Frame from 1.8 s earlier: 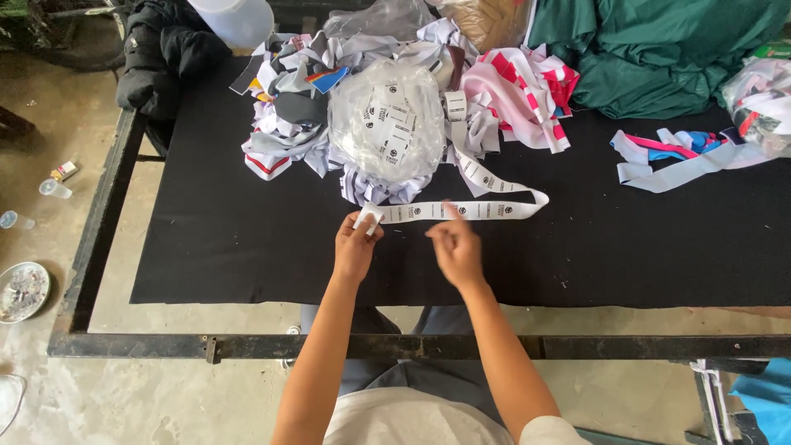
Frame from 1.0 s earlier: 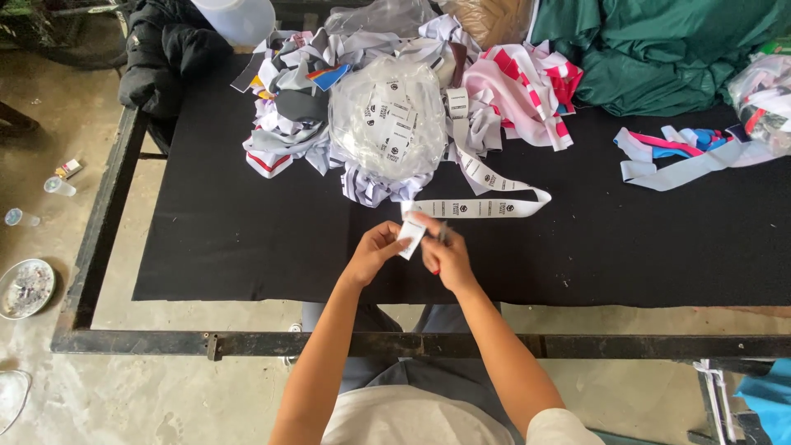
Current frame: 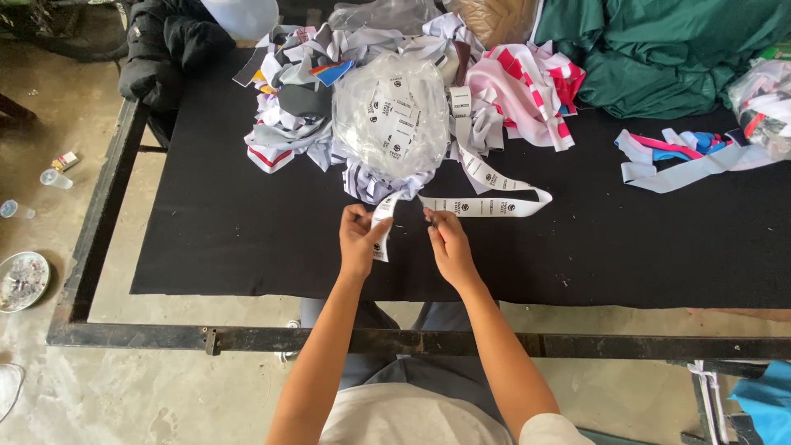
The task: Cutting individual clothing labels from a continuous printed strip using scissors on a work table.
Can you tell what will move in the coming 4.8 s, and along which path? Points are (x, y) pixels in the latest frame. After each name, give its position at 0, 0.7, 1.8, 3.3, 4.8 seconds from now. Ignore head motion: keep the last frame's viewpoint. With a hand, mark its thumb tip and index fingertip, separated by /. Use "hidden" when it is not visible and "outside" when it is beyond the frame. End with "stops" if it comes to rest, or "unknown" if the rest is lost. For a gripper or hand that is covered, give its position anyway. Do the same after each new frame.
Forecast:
left hand: (391, 221)/(366, 215) (399, 228)/(391, 205) (413, 245)/(414, 221) stops
right hand: (431, 227)/(424, 219) (430, 225)/(427, 226) (426, 225)/(434, 246) stops

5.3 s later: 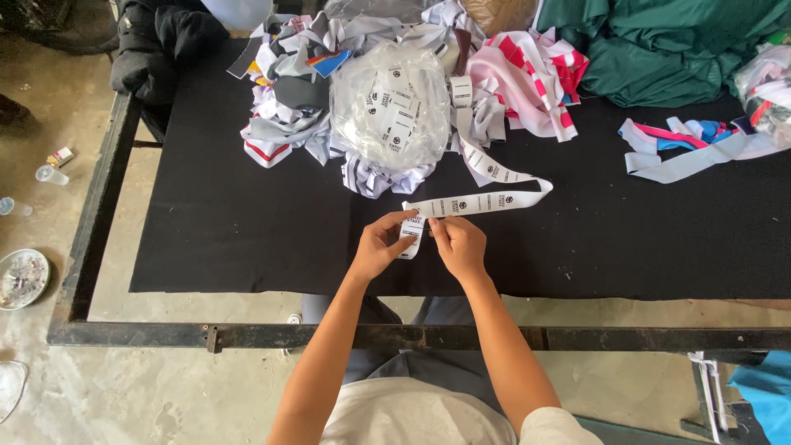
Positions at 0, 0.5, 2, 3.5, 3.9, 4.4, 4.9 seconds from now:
white printed label strip: (484, 201) (485, 201) (485, 201) (485, 200) (489, 202) (470, 215) (505, 202)
small red-handled thread snips: (428, 220) (428, 220) (427, 219) (429, 218) (441, 220) (455, 101) (469, 143)
single white clothing label: hidden hidden hidden (412, 241) (419, 237) (431, 111) (405, 122)
right hand: (430, 217)/(437, 240) (430, 218)/(435, 239) (427, 219)/(436, 238) (441, 212)/(437, 232) (425, 229)/(429, 235) (434, 110)/(439, 126) (444, 139)/(453, 135)

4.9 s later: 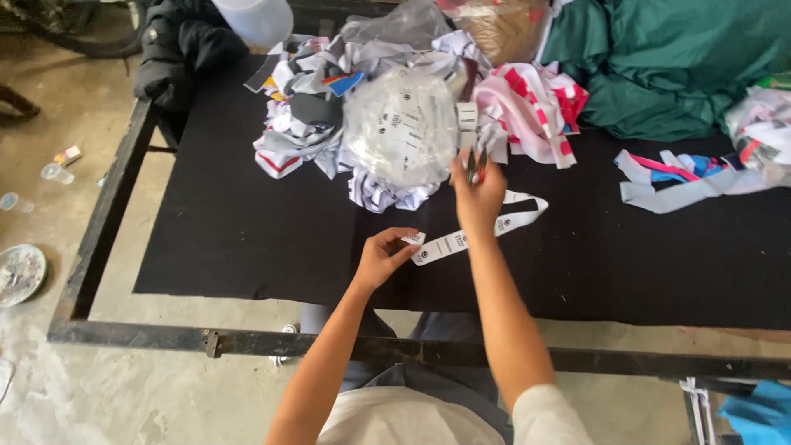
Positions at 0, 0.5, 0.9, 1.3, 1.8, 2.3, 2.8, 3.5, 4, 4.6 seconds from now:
white printed label strip: (506, 224) (499, 224) (479, 193) (470, 192) (444, 234) stops
small red-handled thread snips: (473, 167) (431, 254) (545, 205) (591, 193) (466, 211) hidden hidden hidden hidden hidden
single white clothing label: (413, 142) (413, 142) (413, 142) (413, 142) (413, 142) (400, 121) (393, 131) (390, 123) (399, 113) (395, 115)
left hand: (419, 250)/(416, 236) (414, 246)/(413, 230) (394, 233)/(385, 214) (350, 219)/(334, 213) (420, 256)/(421, 238) stops
right hand: (450, 162)/(458, 158) (412, 255)/(415, 226) (512, 193)/(523, 163) (564, 173)/(556, 163) (457, 225)/(476, 210) (405, 145)/(403, 142) (405, 140)/(403, 134) (402, 138)/(396, 138) (399, 126)/(404, 124) (394, 135)/(397, 128)

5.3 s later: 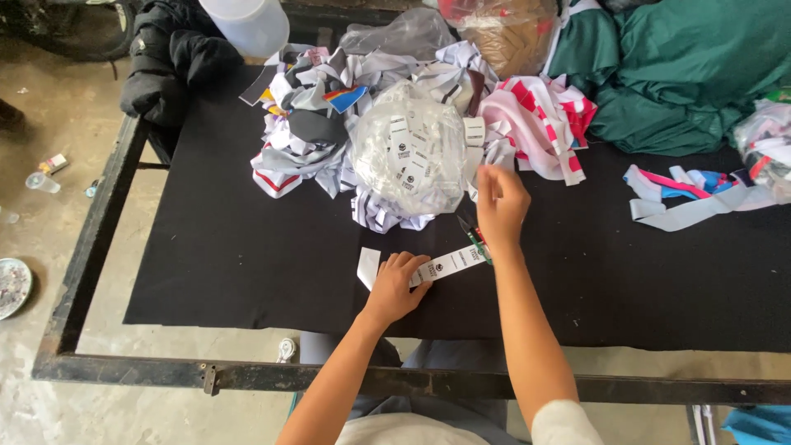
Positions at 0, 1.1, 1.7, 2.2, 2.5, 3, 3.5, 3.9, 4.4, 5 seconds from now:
white printed label strip: (462, 258) (469, 262) (474, 264) (483, 254) (490, 251) (498, 252) (499, 253) (492, 247) (486, 243) (473, 253)
small red-handled thread snips: (475, 237) (502, 255) (506, 254) (536, 252) (555, 253) (583, 262) (586, 258) (504, 267) (434, 289) (546, 268)
left hand: (428, 284)/(429, 259) (431, 290)/(428, 287) (434, 295)/(429, 297) (432, 285)/(427, 290) (416, 270)/(412, 279) (386, 258)/(382, 271) (370, 245)/(366, 240) (393, 254)/(391, 248) (412, 278)/(418, 276) (326, 266)/(331, 272)
right hand: (481, 169)/(481, 169) (488, 244)/(510, 242) (493, 251)/(508, 240) (510, 243)/(525, 238) (530, 245)/(542, 240) (557, 251)/(566, 252) (560, 255)/(566, 255) (506, 261)/(507, 254) (419, 288)/(413, 256) (514, 259)/(529, 228)

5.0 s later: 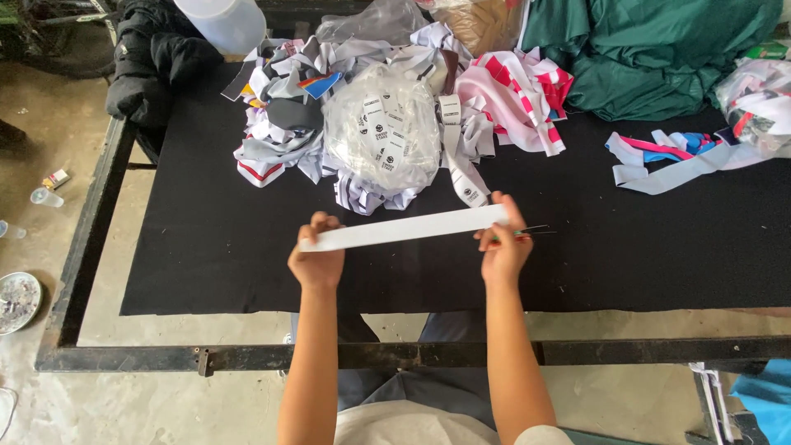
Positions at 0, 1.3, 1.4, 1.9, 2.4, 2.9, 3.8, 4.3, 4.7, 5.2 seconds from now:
white printed label strip: (451, 222) (458, 233) (459, 234) (464, 212) (463, 212) (398, 217) (409, 218) (410, 219) (436, 206) (458, 219)
small red-handled thread snips: (524, 232) (549, 229) (553, 229) (417, 264) (424, 259) (517, 242) (431, 240) (440, 237) (513, 226) (510, 228)
left hand: (309, 245)/(313, 250) (306, 222)/(302, 221) (306, 223)/(303, 222) (390, 237)/(384, 224) (410, 261)/(414, 236) (361, 227)/(363, 228) (389, 238)/(382, 224) (385, 244)/(389, 226) (345, 219)/(363, 213) (350, 221)/(370, 214)
right hand: (492, 227)/(506, 196) (526, 224)/(527, 204) (535, 214)/(530, 205) (400, 256)/(404, 223) (405, 258)/(403, 256) (514, 231)/(519, 237) (411, 251)/(407, 230) (415, 246)/(404, 232) (486, 216)/(487, 199) (496, 214)/(500, 212)

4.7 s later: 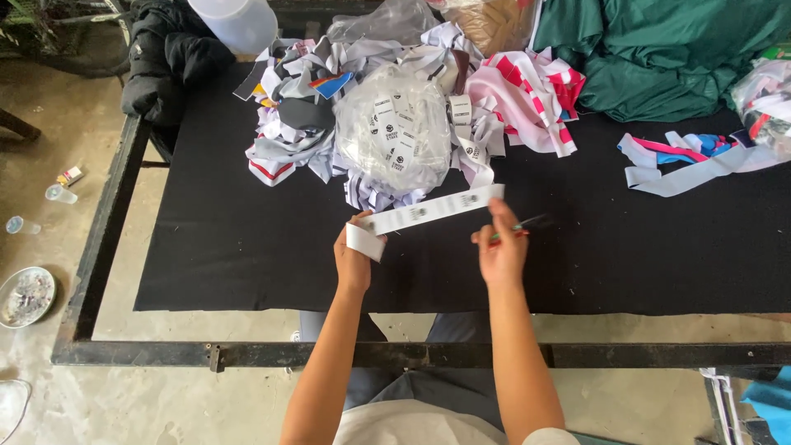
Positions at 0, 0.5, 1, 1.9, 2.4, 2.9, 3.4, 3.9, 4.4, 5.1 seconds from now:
white printed label strip: (445, 206) (467, 220) (474, 219) (476, 218) (462, 221) (465, 227) (467, 226) (468, 225) (468, 224) (463, 230)
small red-handled thread snips: (523, 227) (519, 229) (423, 260) (416, 266) (431, 254) (429, 240) (420, 242) (419, 240) (418, 241) (430, 263)
left hand: (355, 219)/(372, 214) (359, 221)/(379, 214) (368, 222)/(392, 210) (360, 222)/(367, 212) (375, 225)/(382, 223) (400, 240)/(404, 245) (403, 241)/(409, 241) (403, 241)/(409, 241) (403, 242)/(409, 240) (389, 233)/(403, 233)
right hand: (495, 217)/(497, 200) (506, 215)/(509, 213) (406, 260)/(405, 225) (401, 268)/(393, 240) (411, 263)/(409, 245) (428, 245)/(420, 234) (426, 246)/(421, 239) (425, 245)/(419, 241) (427, 244)/(421, 242) (407, 272)/(407, 249)

